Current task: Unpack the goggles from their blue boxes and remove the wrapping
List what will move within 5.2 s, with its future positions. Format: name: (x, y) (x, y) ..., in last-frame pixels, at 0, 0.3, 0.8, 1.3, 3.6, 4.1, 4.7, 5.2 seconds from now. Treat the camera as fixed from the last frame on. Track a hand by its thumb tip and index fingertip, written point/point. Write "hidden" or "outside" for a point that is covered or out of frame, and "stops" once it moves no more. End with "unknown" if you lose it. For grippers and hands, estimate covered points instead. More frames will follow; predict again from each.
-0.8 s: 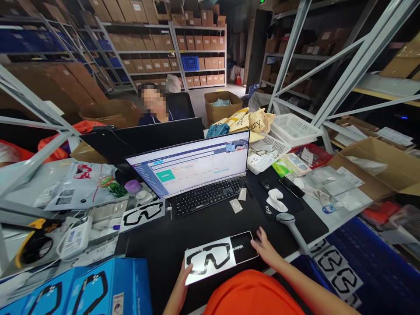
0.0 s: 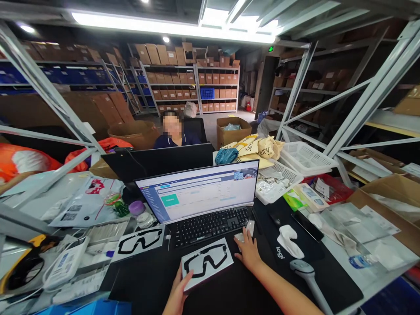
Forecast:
white goggle box: (207, 262) (220, 248) (235, 247) (239, 246) (238, 238) (245, 237) stops
blue goggle box: (102, 308) (102, 308) (102, 308) (102, 308) hidden (201, 292) (202, 314) outside
small white sachet: (240, 238) (250, 230) (256, 231) (258, 236) hidden hidden hidden hidden
small white sachet: (250, 227) (259, 225) (261, 226) (260, 232) hidden hidden hidden hidden
left hand: (191, 267)/(186, 258) (207, 250)/(203, 243) (220, 252)/(210, 247) (211, 291)/(206, 275) unknown
right hand: (239, 255)/(234, 237) (255, 239)/(246, 231) (260, 239)/(254, 227) (260, 238)/(258, 231) (252, 245)/(241, 225) outside/(207, 269) (229, 288)/(217, 282) (224, 284)/(218, 283)

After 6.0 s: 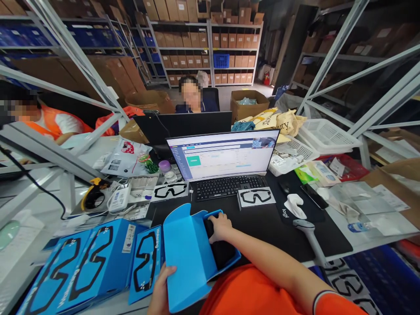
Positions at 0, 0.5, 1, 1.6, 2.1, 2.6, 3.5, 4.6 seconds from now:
blue goggle box: (199, 254) (192, 261) (195, 257) (193, 258) (190, 260) (192, 251) (190, 253) (199, 251)
black goggle case: (221, 245) (213, 250) (264, 226) (280, 229) stops
white printed card: hidden hidden (213, 237) (213, 237) (219, 256) (219, 258) (222, 236) (218, 249)
left hand: (177, 260)/(175, 250) (173, 265)/(173, 257) (167, 262)/(167, 255) (167, 268)/(169, 264) (165, 273)/(173, 265) (165, 270)/(168, 265) (161, 272)/(166, 265) (215, 286)/(209, 277)
right hand: (210, 246)/(209, 219) (204, 249)/(204, 222) (267, 213)/(260, 199) (237, 232)/(233, 222) (212, 249)/(207, 236) (204, 249)/(205, 243) (222, 234)/(226, 236) (233, 243)/(229, 237)

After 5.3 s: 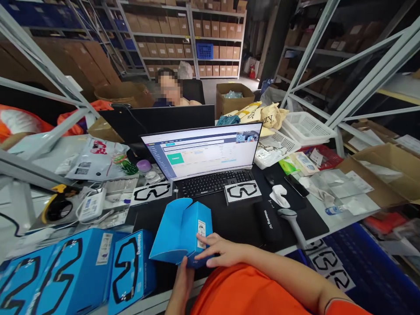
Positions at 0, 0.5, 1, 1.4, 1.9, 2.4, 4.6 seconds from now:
blue goggle box: (185, 233) (178, 246) stops
black goggle case: (267, 220) (267, 220) (266, 220) (265, 220) (233, 230) (214, 222) (218, 220)
left hand: (186, 253)/(192, 243) (177, 275)/(193, 260) (197, 284)/(197, 283) (217, 264)/(218, 259) (230, 229)/(226, 213) (201, 217)/(211, 212) (204, 208)/(214, 206)
right hand: (209, 265)/(197, 259) (212, 277)/(202, 273) unknown

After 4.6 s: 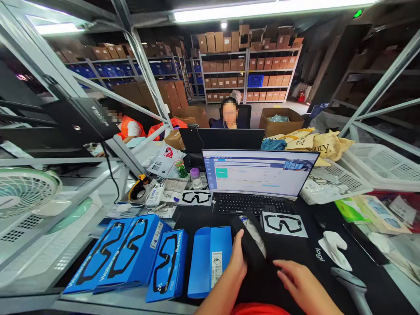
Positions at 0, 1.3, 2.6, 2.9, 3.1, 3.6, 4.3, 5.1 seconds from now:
black goggle case: (253, 248) (253, 264) (258, 269) (255, 268) (257, 267) (255, 262) (251, 255) (251, 255)
goggles in translucent wrapping: (253, 234) (266, 256) (289, 273) stops
pink card with white cloth: hidden hidden (262, 258) (260, 255) (275, 250) (285, 251) (237, 273) (244, 262)
left hand: (241, 229)/(250, 230) (252, 280)/(253, 251) (256, 283)/(256, 256) (255, 276)/(255, 259) (255, 270)/(254, 263) unknown
right hand: (274, 268)/(267, 265) (276, 274)/(274, 248) (258, 260)/(264, 254) (259, 254)/(262, 256) (282, 250)/(279, 254) (288, 254)/(287, 252) (242, 265)/(244, 269) (254, 256)/(256, 241)

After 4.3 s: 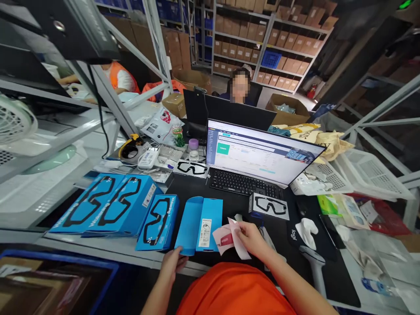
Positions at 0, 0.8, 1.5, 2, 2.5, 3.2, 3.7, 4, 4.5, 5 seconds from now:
blue goggle box: (202, 224) (202, 225) (204, 220) (202, 218) (194, 218) (190, 214) (198, 219) (202, 222) (203, 220) (203, 218)
pink card with white cloth: (231, 238) (241, 230) (226, 225) (208, 220) (208, 220) hidden hidden hidden hidden hidden
right hand: (233, 232)/(234, 236) (248, 227)/(250, 215) (237, 220)/(236, 215) (223, 218)/(221, 215) (210, 235)/(210, 219) (207, 250)/(195, 245) (211, 261)/(200, 262) (249, 243)/(241, 242) (268, 257)/(261, 255) (273, 264)/(265, 260)

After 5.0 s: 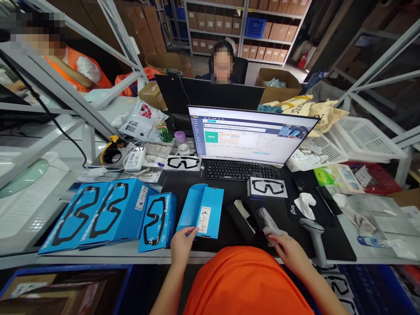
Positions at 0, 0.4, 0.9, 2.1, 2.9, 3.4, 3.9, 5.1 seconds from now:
black goggle case: (241, 220) (241, 220) (241, 220) (241, 220) (241, 220) (245, 222) (243, 233) (241, 221)
goggles in translucent wrapping: (269, 224) (270, 224) (270, 225) (271, 223) (268, 218) (275, 219) (279, 225) (279, 225)
olive wrapped spare lens: (243, 211) (243, 211) (243, 211) (243, 211) (243, 211) (243, 215) (237, 221) (284, 209)
left hand: (198, 227)/(196, 229) (197, 228)/(194, 229) (199, 228)/(196, 230) (197, 228)/(194, 231) (220, 228)/(218, 221) (238, 221)/(242, 224) (239, 236)/(240, 244) (234, 234)/(239, 233)
right hand: (274, 242)/(267, 239) (274, 242)/(267, 239) (276, 245)/(269, 242) (280, 243)/(272, 240) (274, 230)/(272, 221) (282, 232)/(278, 220) (244, 236)/(245, 220) (296, 217)/(295, 211)

